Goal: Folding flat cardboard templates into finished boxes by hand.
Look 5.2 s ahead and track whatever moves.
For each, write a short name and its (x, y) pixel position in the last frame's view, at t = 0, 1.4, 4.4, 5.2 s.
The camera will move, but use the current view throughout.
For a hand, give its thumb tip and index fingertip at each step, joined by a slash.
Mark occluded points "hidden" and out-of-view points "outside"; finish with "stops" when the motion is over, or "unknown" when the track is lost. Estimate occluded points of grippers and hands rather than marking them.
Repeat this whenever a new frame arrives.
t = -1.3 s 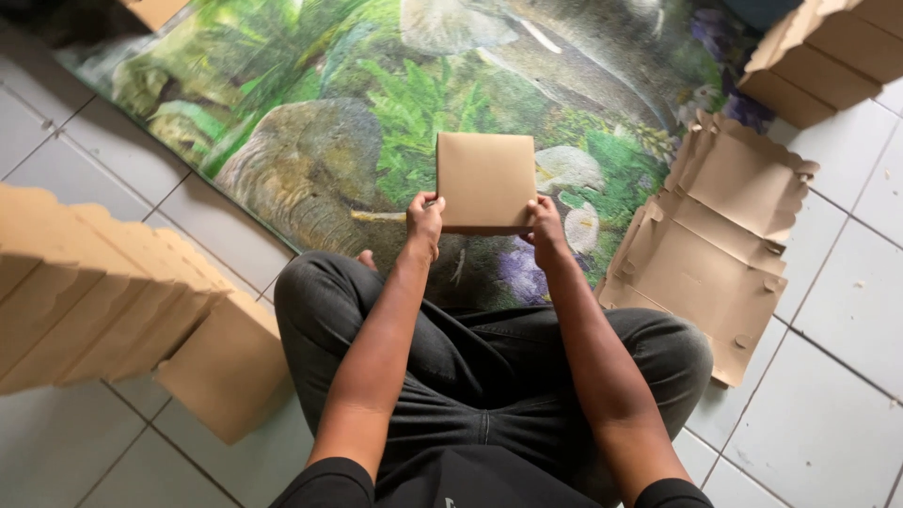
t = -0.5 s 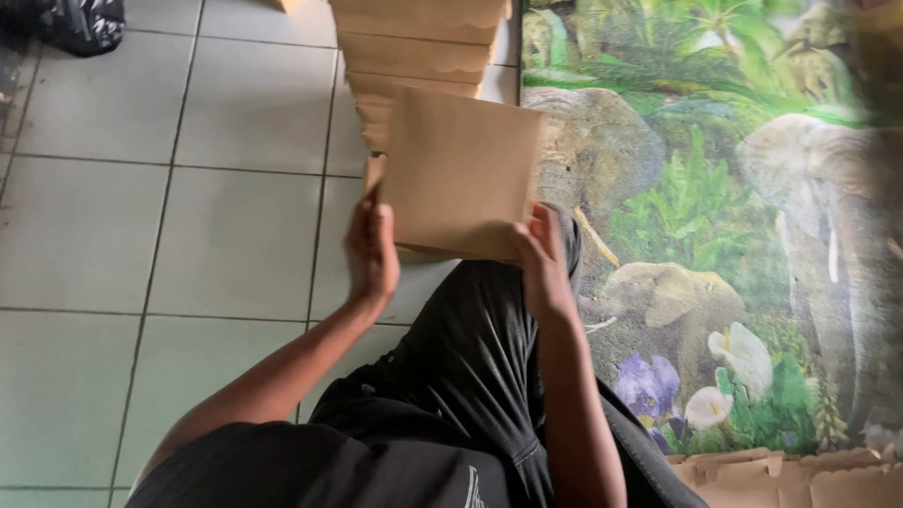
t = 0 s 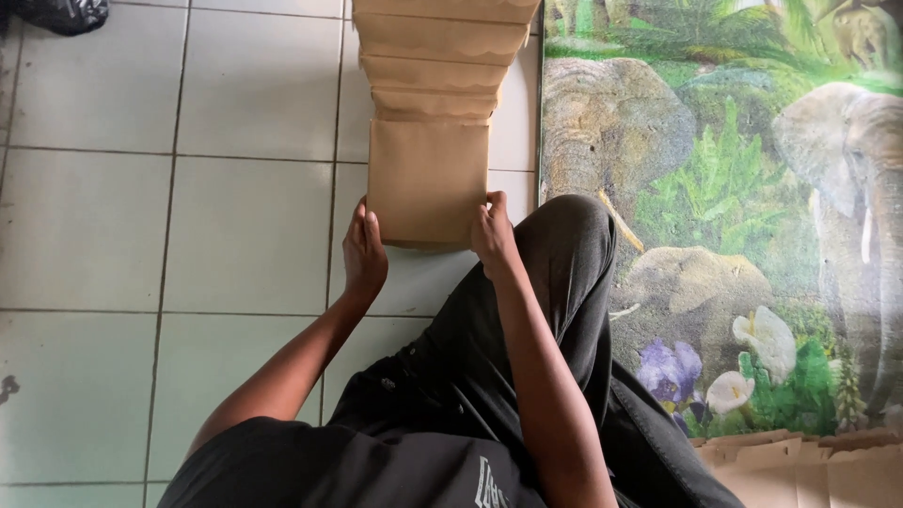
closed brown cardboard box: (427, 182) (447, 195) stops
scalloped brown cardboard box template: (804, 474) (804, 474) outside outside
left hand: (367, 217)/(372, 199) (524, 313)/(515, 284) (608, 321)/(613, 307) (698, 306)/(706, 306)
right hand: (485, 211)/(483, 200) (651, 395)/(632, 399) outside outside

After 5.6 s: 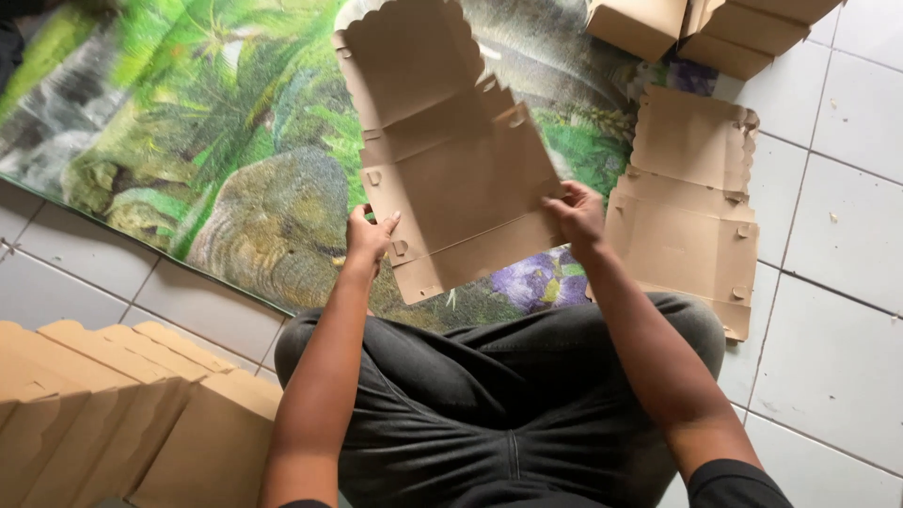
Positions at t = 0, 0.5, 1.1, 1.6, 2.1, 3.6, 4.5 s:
scalloped brown cardboard box template: (443, 151) (444, 188) (446, 189) (453, 190) stops
left hand: (398, 212)/(376, 207) (436, 268)/(426, 248) (424, 285)/(409, 258) (424, 283)/(406, 256) (430, 280)/(406, 257) (436, 280)/(410, 264) (424, 277)/(423, 276)
right hand: (535, 199)/(543, 188) (527, 239)/(541, 216) (519, 257)/(523, 240) (515, 267)/(521, 248) (515, 265)/(514, 259) (498, 265)/(501, 265) (497, 262)/(500, 262)

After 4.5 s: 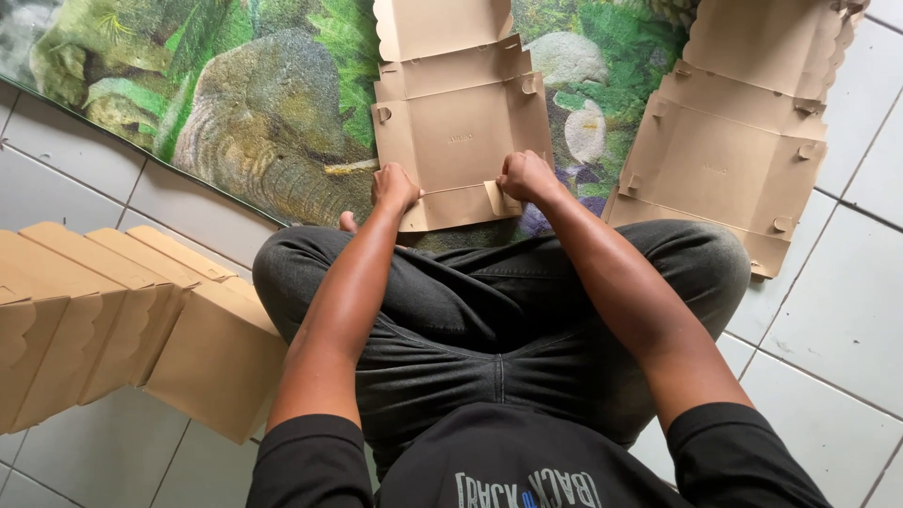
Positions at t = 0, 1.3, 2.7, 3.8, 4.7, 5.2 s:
left hand: (415, 193)/(414, 191) (441, 210)/(426, 189) (480, 209)/(443, 191) (478, 210)/(441, 191) (419, 209)/(416, 207) (427, 197)/(414, 201)
right hand: (498, 179)/(503, 179) (501, 189)/(505, 182) (520, 213)/(509, 176) (515, 216)/(505, 177) (491, 200)/(499, 179) (494, 198)/(502, 179)

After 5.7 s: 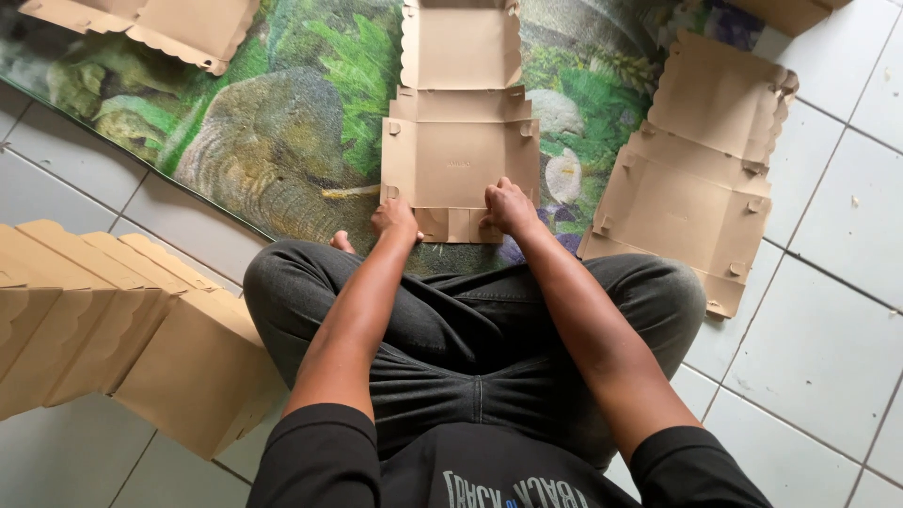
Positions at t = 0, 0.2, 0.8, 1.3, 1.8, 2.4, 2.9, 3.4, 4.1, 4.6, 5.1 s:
left hand: (406, 223)/(406, 222) (430, 212)/(431, 213) (419, 126)/(390, 110) (422, 122)/(398, 103) (430, 121)/(425, 105) (433, 133)/(431, 103) (436, 128)/(430, 108) (435, 147)/(430, 113) (419, 233)/(454, 207) (394, 230)/(415, 187) (404, 228)/(426, 165)
right hand: (483, 226)/(490, 208) (481, 219)/(490, 205) (511, 132)/(538, 113) (491, 135)/(500, 95) (490, 139)/(497, 103) (479, 142)/(492, 107) (485, 138)/(493, 110) (486, 148)/(492, 128) (493, 239)/(465, 204) (497, 238)/(488, 194) (495, 212)/(505, 168)

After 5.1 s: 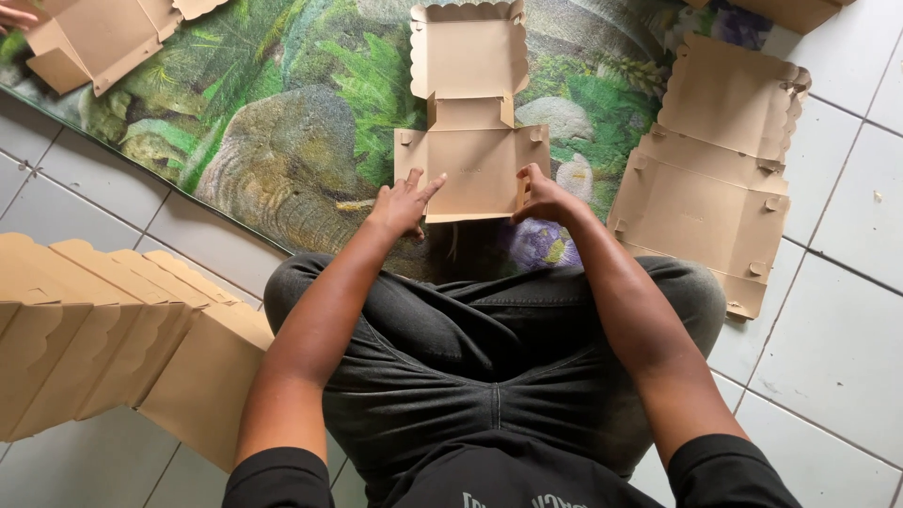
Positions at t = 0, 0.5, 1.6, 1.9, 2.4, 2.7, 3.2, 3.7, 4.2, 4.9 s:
left hand: (421, 241)/(441, 177) (420, 212)/(431, 182) (525, 204)/(516, 182) (522, 204)/(515, 182) (523, 201)/(521, 180) (521, 202)/(522, 181) (517, 200)/(518, 184) (511, 196)/(512, 186) (511, 201)/(514, 190) (513, 204)/(516, 192)
right hand: (512, 223)/(522, 177) (508, 214)/(527, 171) (537, 195)/(553, 170) (533, 194)/(546, 172) (526, 191)/(536, 175) (521, 191)/(534, 176) (519, 193)/(537, 174) (520, 195)/(526, 182) (517, 196)/(527, 182) (520, 193)/(519, 184)

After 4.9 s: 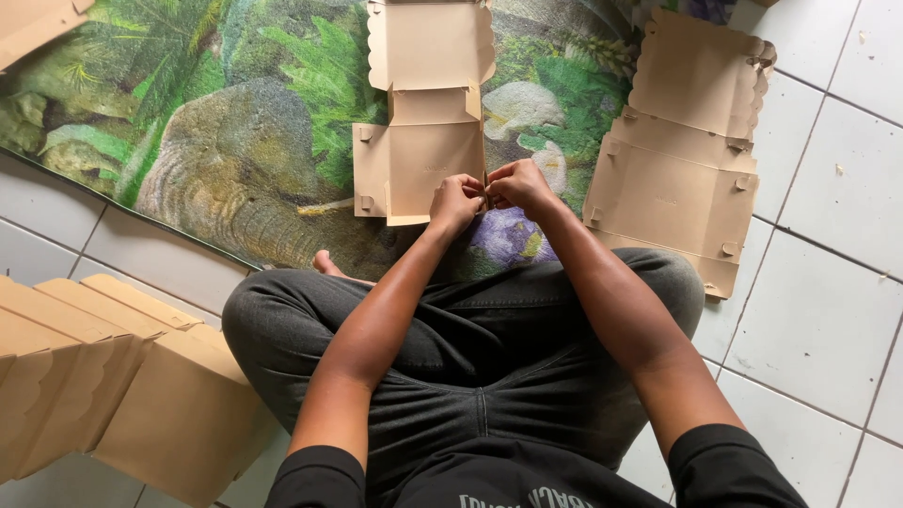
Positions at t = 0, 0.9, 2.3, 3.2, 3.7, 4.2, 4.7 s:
left hand: (481, 202)/(483, 189) (480, 197)/(481, 187) (389, 192)/(371, 175) (402, 192)/(394, 182) stops
right hand: (486, 191)/(485, 181) (484, 193)/(484, 183) (400, 194)/(407, 175) (403, 180)/(406, 172) (400, 183)/(403, 176) (406, 186)/(401, 179) (395, 187)/(401, 179)

